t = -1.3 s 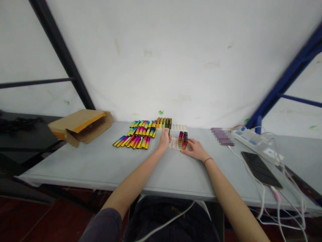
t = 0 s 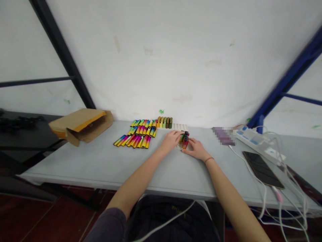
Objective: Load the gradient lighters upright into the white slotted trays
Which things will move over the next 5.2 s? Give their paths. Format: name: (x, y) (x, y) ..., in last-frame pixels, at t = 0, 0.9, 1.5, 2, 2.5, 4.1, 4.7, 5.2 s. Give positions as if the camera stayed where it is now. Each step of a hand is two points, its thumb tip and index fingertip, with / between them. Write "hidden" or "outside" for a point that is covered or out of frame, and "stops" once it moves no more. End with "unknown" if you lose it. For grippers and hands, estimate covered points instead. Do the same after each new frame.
red-gold gradient lighter: hidden hidden (161, 129) (166, 134) hidden (181, 139) stops
left hand: (180, 136)/(183, 133) (148, 139)/(143, 135) (165, 126)/(162, 127) (163, 128)/(166, 135) unknown
right hand: (182, 150)/(184, 141) (182, 150)/(184, 141) (182, 150)/(184, 141) (182, 150)/(184, 141) (182, 150)/(184, 141) (183, 149)/(187, 139) (140, 175)/(134, 172) (176, 152)/(177, 157)

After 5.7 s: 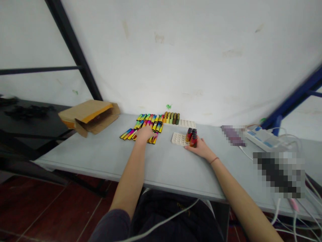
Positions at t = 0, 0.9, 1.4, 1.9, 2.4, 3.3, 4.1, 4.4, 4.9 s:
magenta gradient lighter: hidden (169, 129) (166, 130) (165, 129) (165, 130) (188, 135) stops
left hand: (159, 130)/(154, 129) (170, 118)/(172, 126) (164, 122)/(167, 129) (163, 124)/(165, 129) (163, 124)/(166, 129) (188, 137)/(189, 133) (163, 130)/(163, 131) (155, 136)/(154, 136) (142, 130)/(133, 127)

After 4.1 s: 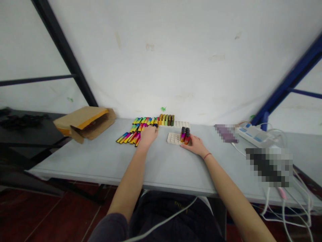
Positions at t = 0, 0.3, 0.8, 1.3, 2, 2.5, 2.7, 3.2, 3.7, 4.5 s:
green gradient lighter: (144, 140) (144, 140) (144, 140) (144, 140) (165, 139) (170, 133) (169, 131) (164, 135) (164, 135) (183, 137)
magenta gradient lighter: (136, 139) (136, 139) (136, 139) (150, 141) stops
pink gradient lighter: hidden hidden (136, 138) (145, 138) stops
gold gradient lighter: hidden hidden (133, 136) (136, 137) (143, 139) stops
blue gradient lighter: (125, 138) (125, 138) (126, 135) (137, 137) stops
blue gradient lighter: (122, 137) (122, 137) (120, 137) (131, 140) stops
left hand: (159, 132)/(159, 133) (152, 139)/(150, 138) (139, 134)/(130, 131) (147, 137)/(137, 133) (167, 142)/(166, 138) (171, 124)/(171, 128) (168, 121)/(172, 130) (163, 128)/(165, 136) (162, 128)/(164, 136) (184, 138)/(185, 136)

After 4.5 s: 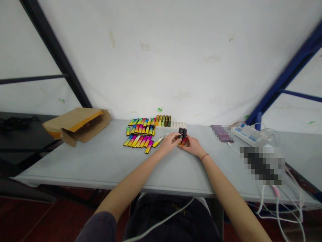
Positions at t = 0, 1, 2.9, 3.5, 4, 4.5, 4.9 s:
gold gradient lighter: (157, 142) (163, 134) (167, 132) (176, 136) stops
magenta gradient lighter: (149, 147) (149, 147) (149, 147) (149, 147) (149, 147) (148, 147) (161, 138)
left hand: (180, 140)/(181, 137) (166, 134)/(166, 136) (168, 123)/(169, 128) (176, 131)/(177, 129) (177, 133)/(178, 130) (152, 143)/(151, 140) (163, 139)/(161, 139)

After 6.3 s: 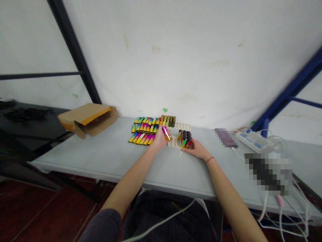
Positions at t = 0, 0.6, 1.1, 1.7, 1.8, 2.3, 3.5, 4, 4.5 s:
magenta gradient lighter: (166, 132) (162, 131) (162, 131) (163, 130) (162, 130) (163, 129) (180, 137) stops
left hand: (161, 122)/(166, 128) (161, 123)/(162, 132) (160, 124)/(162, 133) (161, 123)/(164, 127) (161, 123)/(162, 126) (161, 122)/(162, 126) (180, 136)/(181, 132) stops

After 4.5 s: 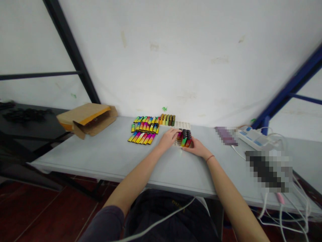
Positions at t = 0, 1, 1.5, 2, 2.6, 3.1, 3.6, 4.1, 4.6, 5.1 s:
magenta gradient lighter: (151, 139) (159, 137) (164, 127) (164, 129) (163, 131) (163, 132) (160, 131) (172, 131) (179, 136) (180, 137)
left hand: (178, 134)/(182, 132) (162, 139)/(158, 138) (169, 127)/(166, 126) unknown

